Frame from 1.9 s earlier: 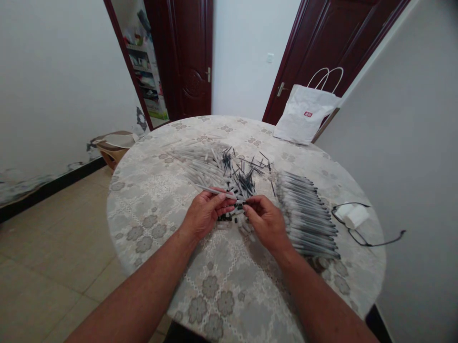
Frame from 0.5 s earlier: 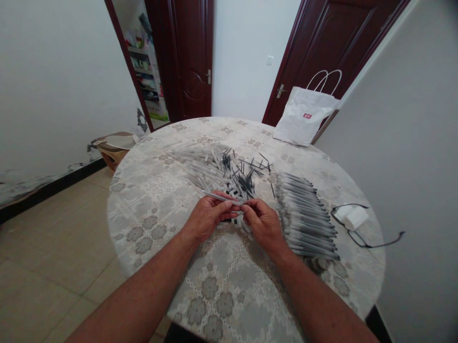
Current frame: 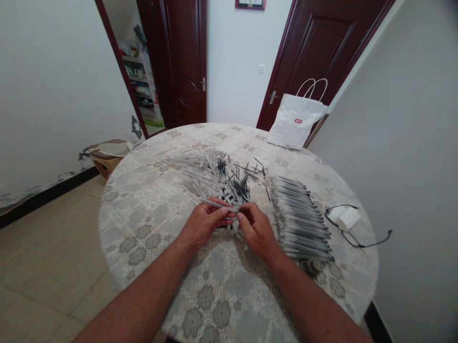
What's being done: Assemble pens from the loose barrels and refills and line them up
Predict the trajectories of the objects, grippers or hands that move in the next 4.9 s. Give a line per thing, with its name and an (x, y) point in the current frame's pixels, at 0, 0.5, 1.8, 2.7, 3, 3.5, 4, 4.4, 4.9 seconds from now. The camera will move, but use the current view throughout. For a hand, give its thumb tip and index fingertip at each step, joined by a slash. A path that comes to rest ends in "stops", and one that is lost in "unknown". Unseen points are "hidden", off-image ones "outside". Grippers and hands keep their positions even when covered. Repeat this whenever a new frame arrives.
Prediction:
translucent grey pen barrel: (219, 205) (218, 204) (219, 207) (220, 207) (220, 208) (230, 206) (230, 204) (229, 208) (222, 210)
small translucent pen cap: hidden hidden hidden hidden hidden hidden (206, 214) (187, 198) (192, 201)
left hand: (229, 209)/(227, 207) (228, 208)/(226, 206) (230, 211)/(230, 210) (229, 211)/(229, 210) (221, 205)/(221, 209) (204, 217)/(201, 215) (209, 219)/(208, 212) (191, 201)/(191, 198) (195, 204)/(193, 200)
right hand: (239, 215)/(238, 212) (240, 216)/(239, 210) (241, 216)/(239, 222) (242, 214)/(240, 224) (238, 219)/(234, 216) (246, 214)/(243, 210) (246, 213)/(244, 210) (245, 217)/(242, 217) (240, 219)/(239, 220)

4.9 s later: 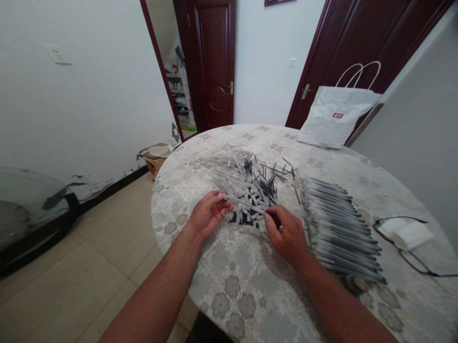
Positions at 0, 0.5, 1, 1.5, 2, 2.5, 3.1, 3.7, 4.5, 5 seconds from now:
translucent grey pen barrel: (248, 206) (246, 205) (243, 206) (245, 209) (243, 208) (288, 199) (324, 186) hidden hidden hidden
small translucent pen cap: (221, 195) (221, 195) (225, 196) (229, 199) (230, 199) (275, 195) (311, 182) hidden hidden hidden
left hand: (224, 198)/(222, 194) (224, 197)/(222, 194) (226, 194)/(224, 195) (228, 196)/(228, 197) (231, 197)/(230, 197) (232, 201)/(231, 201) (222, 209)/(227, 203) (228, 210)/(229, 204) (228, 209)/(232, 202) (226, 209)/(230, 200)
right hand: (266, 216)/(265, 217) (265, 218)/(264, 217) (260, 219)/(256, 215) (259, 218)/(258, 223) (257, 219)/(256, 222) (301, 204)/(299, 204) (338, 192)/(333, 191) (275, 214)/(272, 211) (276, 210)/(270, 201) (273, 209)/(271, 208)

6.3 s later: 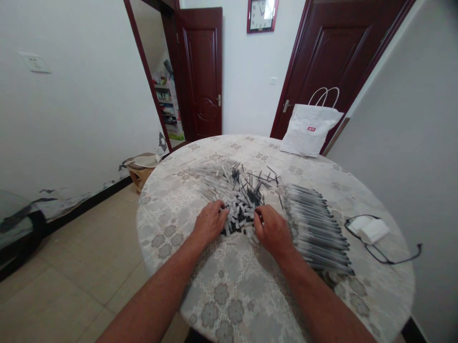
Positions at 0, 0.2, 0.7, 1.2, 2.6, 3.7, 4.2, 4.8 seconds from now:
translucent grey pen barrel: (220, 202) (217, 200) (206, 196) (208, 201) (226, 211) (220, 205) (224, 208) (226, 208)
left hand: (227, 211)/(226, 211) (226, 213)/(225, 211) (213, 198)/(205, 190) (213, 197)/(208, 199) (226, 208)/(225, 208) (225, 205)/(221, 204) (230, 210)/(226, 207) (232, 211)/(228, 209)
right hand: (257, 214)/(254, 215) (258, 214)/(254, 215) (260, 214)/(256, 211) (261, 213)/(258, 209) (249, 219)/(249, 220) (251, 218)/(250, 218) (243, 218)/(246, 217) (243, 218)/(245, 218)

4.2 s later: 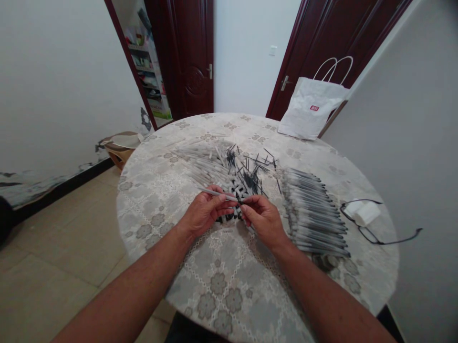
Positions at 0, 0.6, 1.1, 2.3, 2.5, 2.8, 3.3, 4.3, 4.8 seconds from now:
left hand: (227, 197)/(222, 194) (229, 199)/(224, 195) (230, 198)/(225, 196) (231, 201)/(226, 197) (232, 201)/(226, 198) (232, 201)/(227, 199) stops
right hand: (241, 206)/(244, 204) (241, 206)/(243, 205) (243, 209)/(240, 201) (242, 207)/(242, 204) (243, 207)/(241, 206) (244, 207)/(242, 207) (245, 206)/(242, 216) stops

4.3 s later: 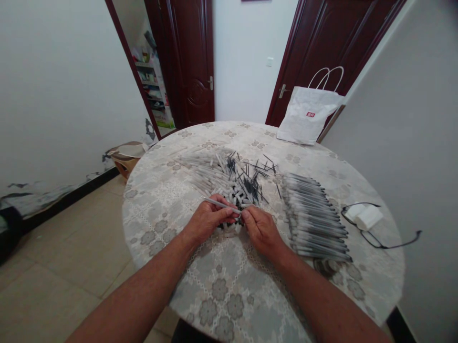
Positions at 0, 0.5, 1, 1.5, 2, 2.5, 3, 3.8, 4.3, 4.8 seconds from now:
translucent grey pen barrel: (223, 206) (224, 206) (223, 205) (229, 200) (233, 201) (235, 201) (232, 203) (230, 202) stops
small translucent pen cap: hidden hidden hidden hidden hidden (204, 215) (203, 214) (208, 191) (209, 196) (214, 198)
left hand: (233, 210)/(229, 207) (233, 210)/(229, 207) (232, 209)/(229, 208) (216, 197)/(215, 201) (208, 219)/(209, 213) (207, 220)/(204, 215) (207, 217)/(202, 212) (208, 191)/(206, 189) (212, 193)/(210, 194) (215, 194)/(213, 195)
right hand: (245, 213)/(243, 223) (243, 214)/(242, 222) (244, 215)/(243, 226) (248, 213)/(244, 210) (251, 211)/(247, 207) (251, 211)/(247, 208) (249, 213)/(245, 210) (248, 213)/(246, 210) (245, 216)/(242, 211) (245, 214)/(242, 216)

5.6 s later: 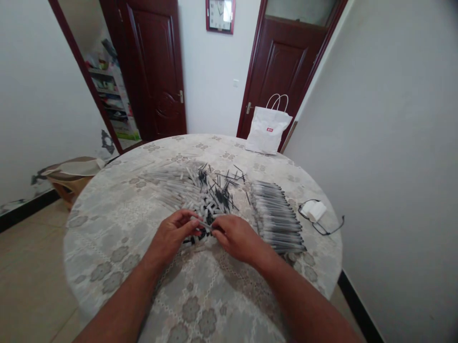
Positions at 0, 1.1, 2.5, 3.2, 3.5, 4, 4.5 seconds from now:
translucent grey pen barrel: (205, 226) (259, 186) hidden hidden hidden hidden hidden
small translucent pen cap: (197, 221) (252, 185) hidden hidden hidden hidden hidden
translucent grey pen barrel: hidden hidden hidden (176, 211) (182, 208) (194, 199) (189, 202)
left hand: (201, 221)/(199, 219) (180, 224)/(183, 220) (175, 221)/(181, 212) (179, 216)/(181, 208) (186, 208)/(184, 202) (195, 194)/(193, 199) (195, 200)/(192, 201)
right hand: (215, 234)/(214, 234) (264, 191)/(263, 191) (228, 216)/(229, 211) (231, 214)/(230, 209) (233, 213)/(231, 208) (238, 217)/(235, 214) (231, 220)/(230, 218)

